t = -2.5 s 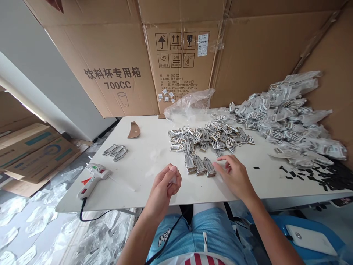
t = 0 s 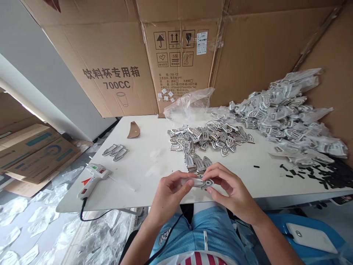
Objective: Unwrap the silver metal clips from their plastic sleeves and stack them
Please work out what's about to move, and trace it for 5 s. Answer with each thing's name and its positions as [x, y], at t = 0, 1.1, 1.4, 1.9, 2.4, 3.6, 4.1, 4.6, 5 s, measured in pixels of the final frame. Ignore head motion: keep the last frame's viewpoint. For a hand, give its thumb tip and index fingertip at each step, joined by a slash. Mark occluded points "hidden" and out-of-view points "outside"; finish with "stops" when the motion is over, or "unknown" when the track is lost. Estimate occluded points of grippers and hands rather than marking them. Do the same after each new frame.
silver metal clip: [202, 183] [200, 182] [201, 182] [201, 184] [201, 182] [194, 181] [194, 183] [195, 184] [203, 178]
left hand: [196, 180]/[197, 178] [195, 180]/[193, 180] [195, 179]/[192, 182] [198, 181]/[192, 184] [200, 182]/[195, 186] [185, 169]/[180, 177] stops
right hand: [208, 186]/[203, 183] [203, 183]/[202, 182] [203, 184]/[203, 182] [200, 185]/[202, 184] [201, 184]/[211, 188] [202, 182]/[200, 183] [195, 193]/[197, 184] [194, 192]/[194, 185] [206, 178]/[210, 177]

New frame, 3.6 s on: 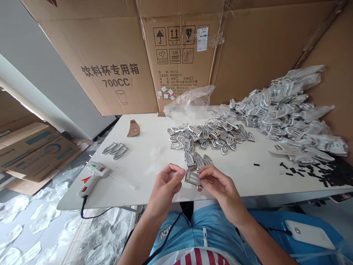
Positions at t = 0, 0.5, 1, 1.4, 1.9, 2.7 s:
silver metal clip: [194, 179] [194, 181] [196, 182] [204, 176] [233, 156] [220, 165]
right hand: [202, 180]/[200, 181] [195, 191]/[197, 182] [194, 190]/[194, 183] [206, 176]/[211, 175] [231, 158]/[235, 154] [219, 161]/[218, 156]

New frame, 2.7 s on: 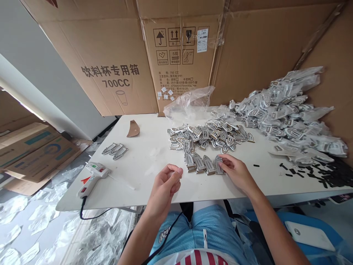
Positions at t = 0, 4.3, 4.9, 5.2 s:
silver metal clip: hidden hidden [219, 146] [226, 142]
left hand: [183, 167]/[178, 175] [170, 165]/[172, 165] [175, 168]/[175, 167] [176, 168]/[175, 167]
right hand: [218, 162]/[218, 157] [239, 145]/[235, 140] [220, 149]/[216, 145] [229, 144]/[227, 140]

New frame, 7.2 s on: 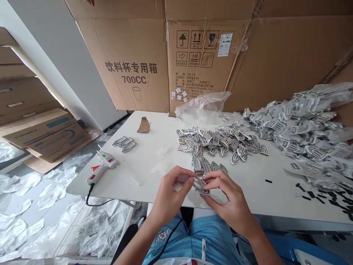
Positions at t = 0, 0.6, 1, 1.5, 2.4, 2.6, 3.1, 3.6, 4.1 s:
left hand: [194, 177]/[196, 177] [192, 177]/[197, 174] [183, 167]/[184, 169] [192, 175]/[191, 179] [201, 180]/[197, 183] stops
right hand: [205, 192]/[205, 192] [203, 192]/[206, 191] [205, 192]/[211, 187] [215, 191]/[214, 183] [208, 180]/[203, 173] [207, 185]/[203, 171] stops

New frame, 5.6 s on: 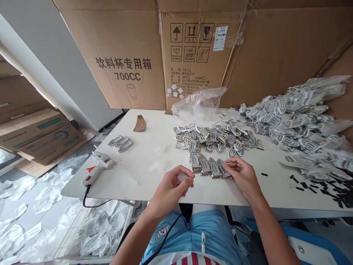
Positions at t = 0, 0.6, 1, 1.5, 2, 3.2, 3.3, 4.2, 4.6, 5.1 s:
silver metal clip: [232, 153] [232, 153] [232, 153] [234, 156] [237, 161] [207, 174] [204, 176] [198, 181] [199, 181] [185, 210]
small crumpled clear plastic sleeve: [182, 177] [182, 176] [182, 176] [183, 177] [185, 179] [183, 186] [182, 185] [178, 182] stops
left hand: [197, 177]/[194, 179] [197, 176]/[194, 179] [196, 176]/[194, 178] [193, 176]/[193, 176] [198, 179]/[195, 178] [206, 186]/[193, 192] unknown
right hand: [222, 162]/[225, 163] [222, 162]/[225, 164] [228, 160]/[228, 162] [232, 161]/[232, 160] [230, 162]/[235, 161] [216, 169]/[204, 168] [213, 171]/[201, 170] [205, 178]/[194, 177] [208, 174]/[198, 175] [201, 179]/[196, 178]

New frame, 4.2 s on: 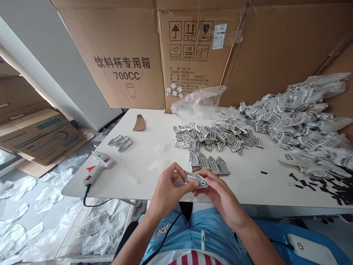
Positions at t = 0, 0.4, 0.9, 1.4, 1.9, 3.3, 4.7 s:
silver metal clip: [196, 180] [197, 179] [188, 202] [180, 219] [175, 233] [207, 186] [196, 185]
left hand: [201, 182]/[184, 180] [198, 180]/[184, 172] [197, 173]/[188, 175] [195, 170]/[188, 174] [187, 166]/[181, 171] [170, 194]/[176, 202] [194, 175]/[192, 180]
right hand: [205, 176]/[194, 176] [207, 173]/[197, 174] [200, 178]/[196, 177] [183, 196]/[183, 188] [183, 231]/[179, 223] [212, 191]/[211, 189] [197, 191]/[201, 187]

